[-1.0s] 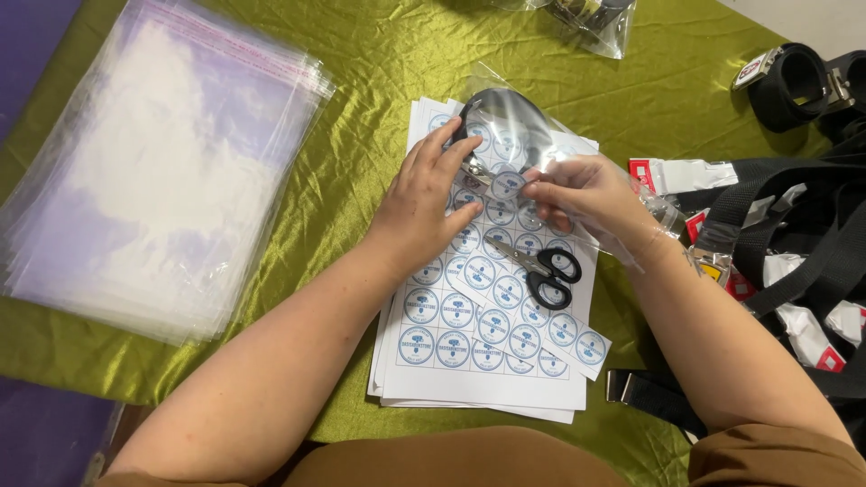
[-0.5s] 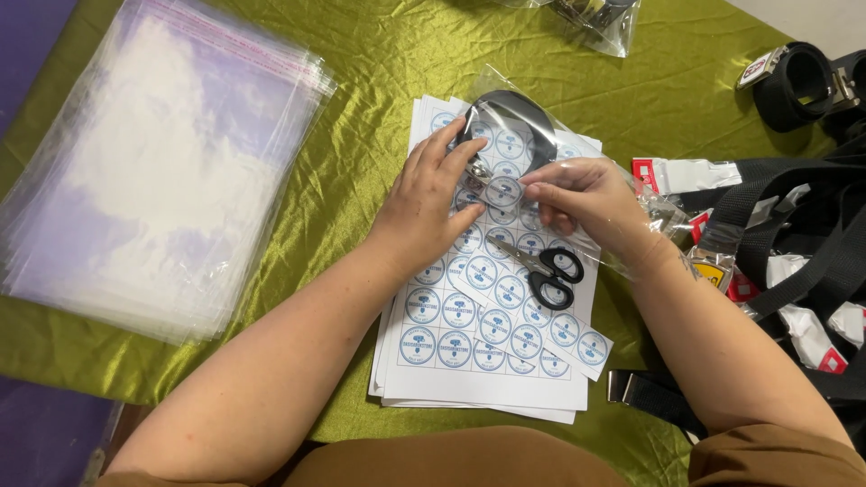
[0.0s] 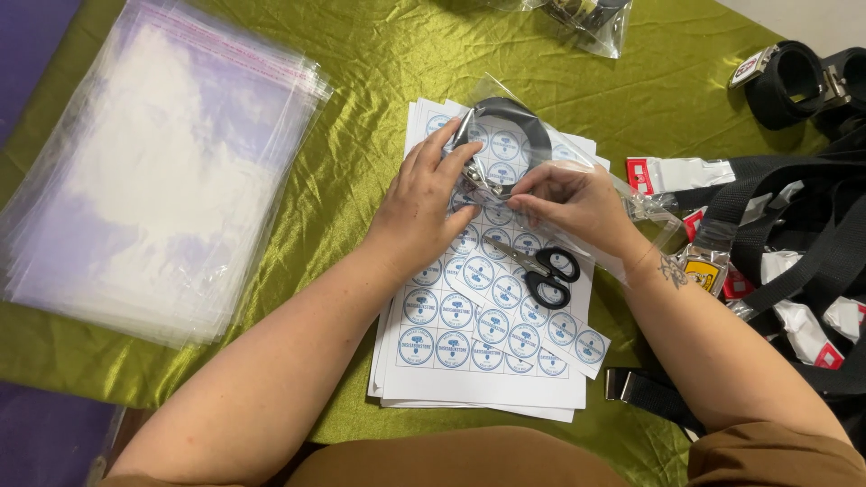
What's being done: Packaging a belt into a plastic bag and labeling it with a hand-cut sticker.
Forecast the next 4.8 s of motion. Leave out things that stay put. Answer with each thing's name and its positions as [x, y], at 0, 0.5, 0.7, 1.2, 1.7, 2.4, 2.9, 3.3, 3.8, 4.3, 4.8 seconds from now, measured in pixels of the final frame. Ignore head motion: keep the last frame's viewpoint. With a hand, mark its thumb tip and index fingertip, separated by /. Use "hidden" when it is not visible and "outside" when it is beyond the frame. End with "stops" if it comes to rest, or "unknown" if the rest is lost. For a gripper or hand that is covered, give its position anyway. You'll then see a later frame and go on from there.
coiled black belt with metal buckle: [501, 145] [486, 136] [473, 177] [464, 179] [458, 194] [463, 185] [474, 183] [475, 173] [476, 176] [467, 197] [483, 121]
clear plastic bag: [548, 176] [538, 123] [504, 130] [492, 140] [475, 144] [480, 129] [497, 119] [502, 120] [492, 165] [472, 189] [487, 115]
left hand: [469, 209]/[477, 147] [490, 215]/[457, 189] [510, 200]/[487, 183] [437, 122]/[421, 97] [422, 126]/[418, 127] [407, 115]/[408, 111] [427, 117]/[427, 116] [424, 106]/[423, 83] [422, 108]/[425, 99] [410, 94]/[408, 96] [430, 115]/[458, 112]
right hand: [514, 202]/[510, 191] [724, 121]/[725, 84] [645, 146]/[637, 134] [542, 154]/[540, 151] [523, 157]/[531, 141] [541, 145]/[547, 136] [556, 141]/[564, 129] [573, 138]/[583, 120] [579, 140]/[581, 128] [567, 149]/[562, 148] [587, 133]/[563, 139]

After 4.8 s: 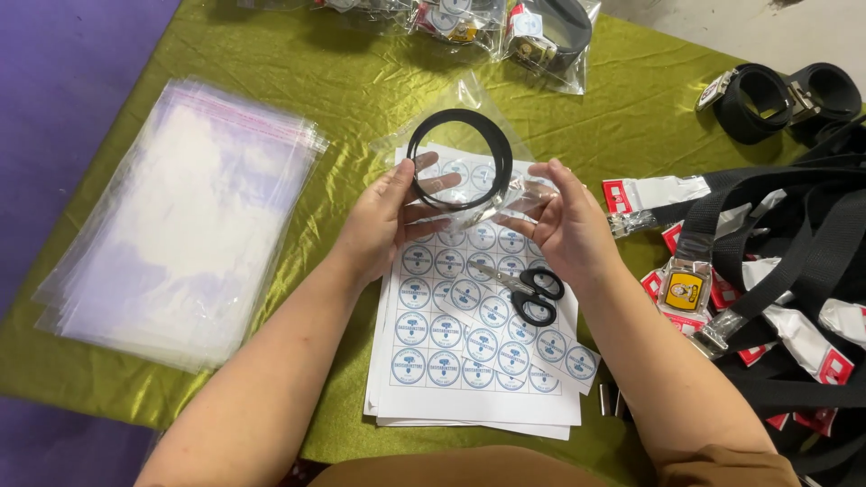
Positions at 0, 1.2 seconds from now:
coiled black belt with metal buckle: [460, 161] [558, 42]
clear plastic bag: [463, 156] [557, 45]
left hand: [409, 160]/[438, 155] [427, 178]/[426, 164]
right hand: [555, 164]/[537, 170] [592, 63]/[578, 72]

